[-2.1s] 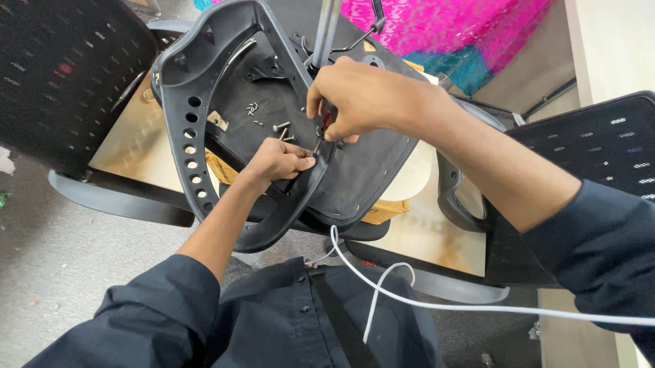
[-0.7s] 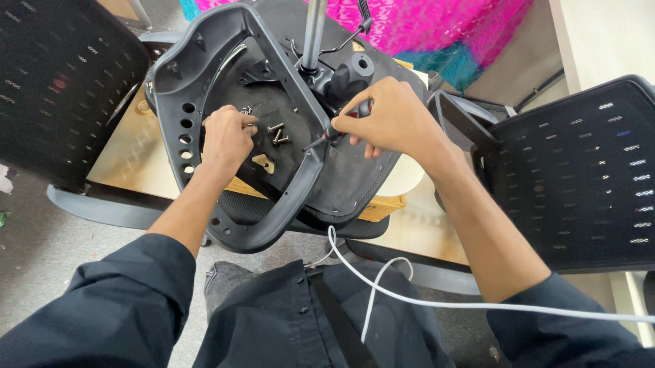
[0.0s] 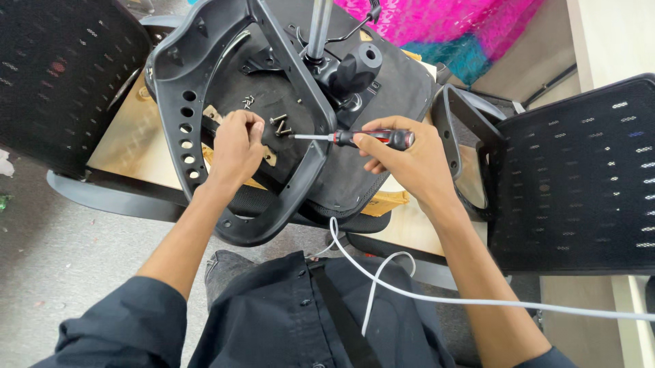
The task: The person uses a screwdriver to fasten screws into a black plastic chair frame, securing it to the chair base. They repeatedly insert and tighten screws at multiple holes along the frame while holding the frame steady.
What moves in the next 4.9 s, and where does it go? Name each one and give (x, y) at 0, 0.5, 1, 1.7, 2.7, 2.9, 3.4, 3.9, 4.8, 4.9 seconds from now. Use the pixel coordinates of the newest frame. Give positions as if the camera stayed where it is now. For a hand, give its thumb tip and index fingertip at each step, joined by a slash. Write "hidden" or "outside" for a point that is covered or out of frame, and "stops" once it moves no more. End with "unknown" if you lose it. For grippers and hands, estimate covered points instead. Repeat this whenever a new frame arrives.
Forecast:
red and black screwdriver: (353, 138) (362, 149) (362, 154) (360, 159) (359, 162) (357, 158) (305, 165) (265, 173) (259, 174) (258, 174)
black plastic chair frame with holes: (190, 105) (190, 105) (190, 105) (190, 105) (190, 105) (190, 105) (180, 123) (174, 126) stops
small screw: hidden (283, 157) (286, 164) (287, 173) (283, 171) (282, 173) (253, 210) (235, 224) stops
left hand: (260, 125)/(258, 125) (277, 156)/(281, 159) (280, 166)/(284, 167) (278, 171)/(279, 172) (263, 166)/(266, 159) (226, 164)/(218, 155) (207, 211)/(232, 213) (215, 220)/(227, 219) (222, 222)/(230, 222) (222, 222)/(230, 221)
right hand: (361, 138)/(363, 133) (388, 135)/(381, 146) (385, 140)/(381, 152) (384, 152)/(376, 148) (383, 161)/(374, 151) (381, 154)/(372, 147) (309, 147)/(310, 153) (256, 162)/(268, 168) (250, 167)/(256, 170) (250, 169)/(251, 168)

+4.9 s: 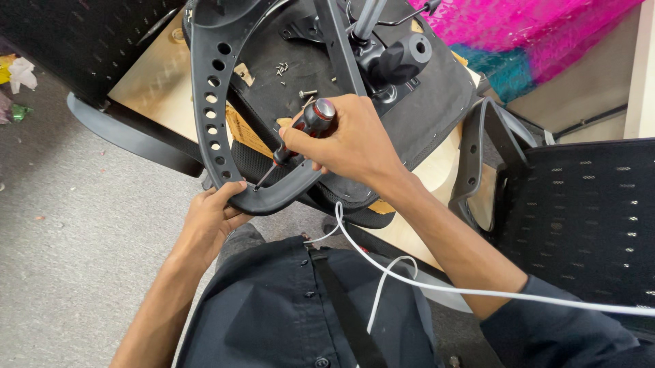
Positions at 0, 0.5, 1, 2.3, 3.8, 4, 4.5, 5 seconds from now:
red and black screwdriver: (292, 142) (277, 142) (262, 143) (269, 143) (257, 153) (261, 149) (255, 143) (260, 146)
small screw: (256, 188) (254, 193) (250, 194) (241, 192) hidden hidden hidden hidden
left hand: (239, 183)/(246, 184) (244, 189)/(248, 184) (243, 191)/(245, 184) (253, 186)/(254, 188) (252, 179)/(254, 179) stops
right hand: (286, 135)/(286, 134) (264, 149)/(281, 141) (238, 160)/(274, 138) (246, 149)/(263, 124) (224, 161)/(263, 152) (230, 158)/(269, 146) (231, 162)/(258, 144) (222, 151)/(261, 142)

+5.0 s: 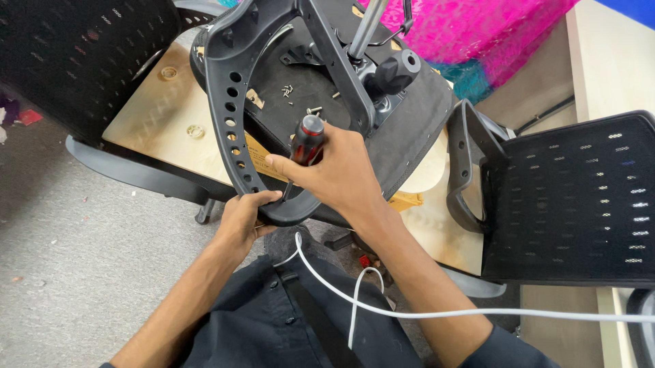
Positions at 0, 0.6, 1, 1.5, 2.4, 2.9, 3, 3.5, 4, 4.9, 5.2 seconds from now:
right hand: (268, 163)/(299, 152) (306, 165)/(302, 141) (298, 159)/(303, 146) (284, 141)/(326, 139) (295, 147)/(325, 148) (322, 165)/(302, 145) (314, 162)/(299, 149) (296, 135)/(305, 137) (304, 160)/(304, 144) (310, 153)/(305, 134) (277, 147)/(296, 133)

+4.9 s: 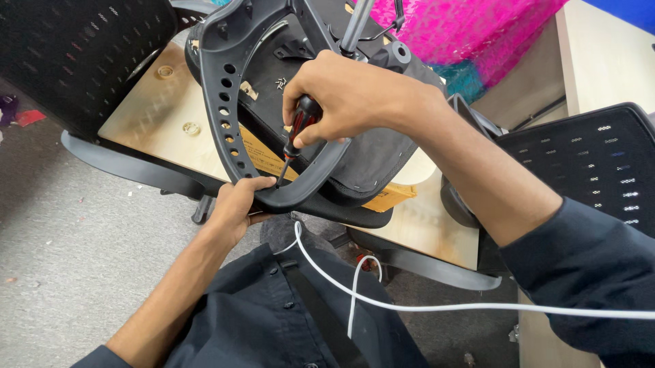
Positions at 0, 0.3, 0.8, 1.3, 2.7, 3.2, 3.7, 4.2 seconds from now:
red and black screwdriver: (295, 140) (290, 142) (294, 142) (291, 147) stops
right hand: (306, 141)/(301, 124) (273, 135)/(292, 123) (304, 149)/(297, 128) (287, 141)/(317, 138) (280, 156)/(278, 125) (288, 152)/(292, 144) (297, 156)/(297, 140) (297, 154)/(294, 138)

